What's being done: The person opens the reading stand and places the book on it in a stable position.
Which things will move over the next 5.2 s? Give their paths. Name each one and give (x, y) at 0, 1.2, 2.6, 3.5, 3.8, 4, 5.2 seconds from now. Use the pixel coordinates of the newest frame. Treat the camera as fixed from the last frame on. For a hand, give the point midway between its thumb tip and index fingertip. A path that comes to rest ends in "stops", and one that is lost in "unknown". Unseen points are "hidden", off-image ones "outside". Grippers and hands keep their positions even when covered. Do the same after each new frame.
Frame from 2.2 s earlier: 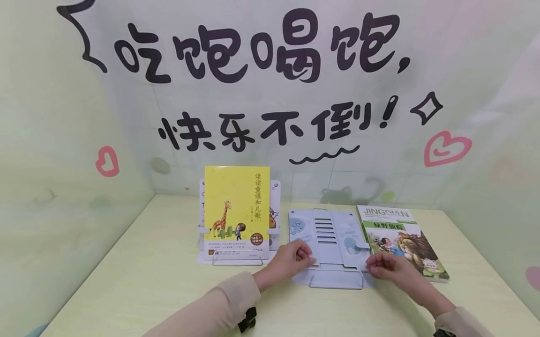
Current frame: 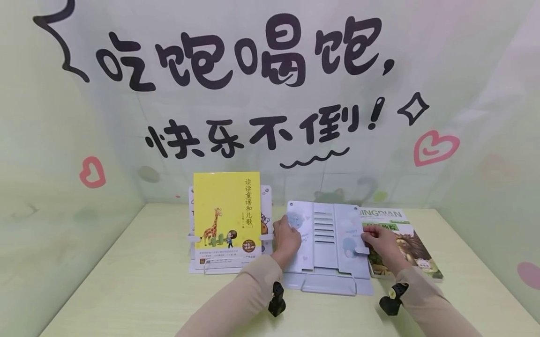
light blue folding reading stand: (326, 243) (331, 242) (332, 246) (336, 250) (336, 250) (336, 250) (332, 267)
left hand: (281, 221) (284, 218) (286, 205) (342, 211) (345, 213) (345, 214) (343, 231)
right hand: (354, 233) (365, 234) (370, 244) (375, 250) stops

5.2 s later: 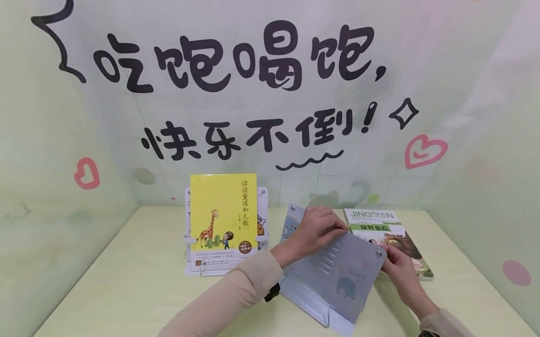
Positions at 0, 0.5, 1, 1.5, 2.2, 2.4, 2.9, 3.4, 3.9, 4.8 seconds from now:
light blue folding reading stand: (327, 266) (321, 271) (317, 276) (315, 277) (319, 276) (322, 275) (320, 272) (311, 267) (309, 266) (317, 267)
left hand: (338, 231) (330, 245) (327, 253) (324, 257) (327, 256) (330, 254) (327, 242) (313, 229) (312, 229) (323, 230)
right hand: (366, 251) (353, 250) (348, 253) (349, 254) (353, 258) (355, 258) (368, 254) (360, 265) (341, 284) (337, 286)

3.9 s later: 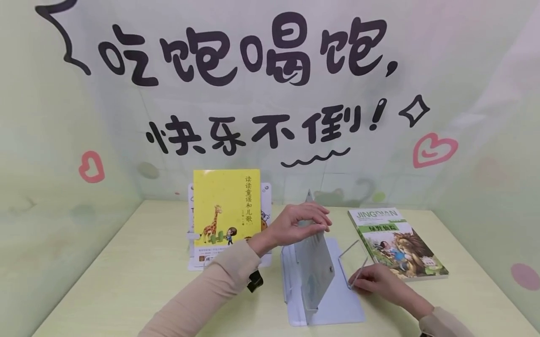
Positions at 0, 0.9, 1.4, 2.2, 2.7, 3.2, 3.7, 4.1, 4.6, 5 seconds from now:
light blue folding reading stand: (314, 265) (321, 266) (324, 266) stops
left hand: (318, 228) (329, 229) (333, 230) (339, 231) (344, 232) (346, 233) (346, 233) (345, 229) (309, 208) (308, 217)

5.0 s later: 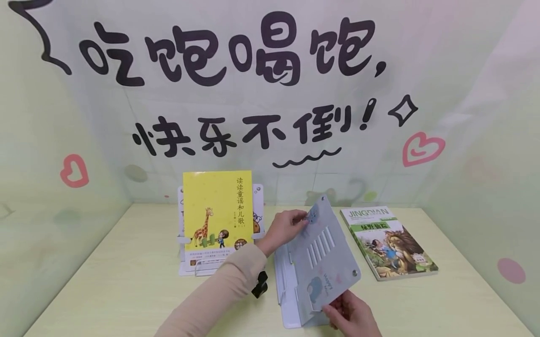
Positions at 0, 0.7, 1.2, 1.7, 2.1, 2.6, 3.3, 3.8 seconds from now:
light blue folding reading stand: (319, 263) (322, 258) (322, 240) (317, 231) (316, 228) stops
left hand: (301, 218) (293, 215) (283, 215) (277, 220) (275, 222) (275, 223) (275, 222) (317, 248)
right hand: (315, 297) (337, 291) (354, 259) (350, 238) (347, 228) (345, 225) (354, 224) (406, 244)

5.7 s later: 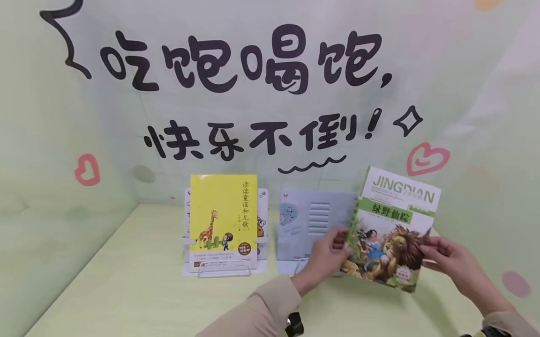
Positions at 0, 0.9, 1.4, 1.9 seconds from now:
green and white book with lion cover: (391, 228) (334, 200) (327, 211) hidden
left hand: (343, 242) (289, 215) (285, 222) unknown
right hand: (408, 241) (352, 212) (347, 219) unknown

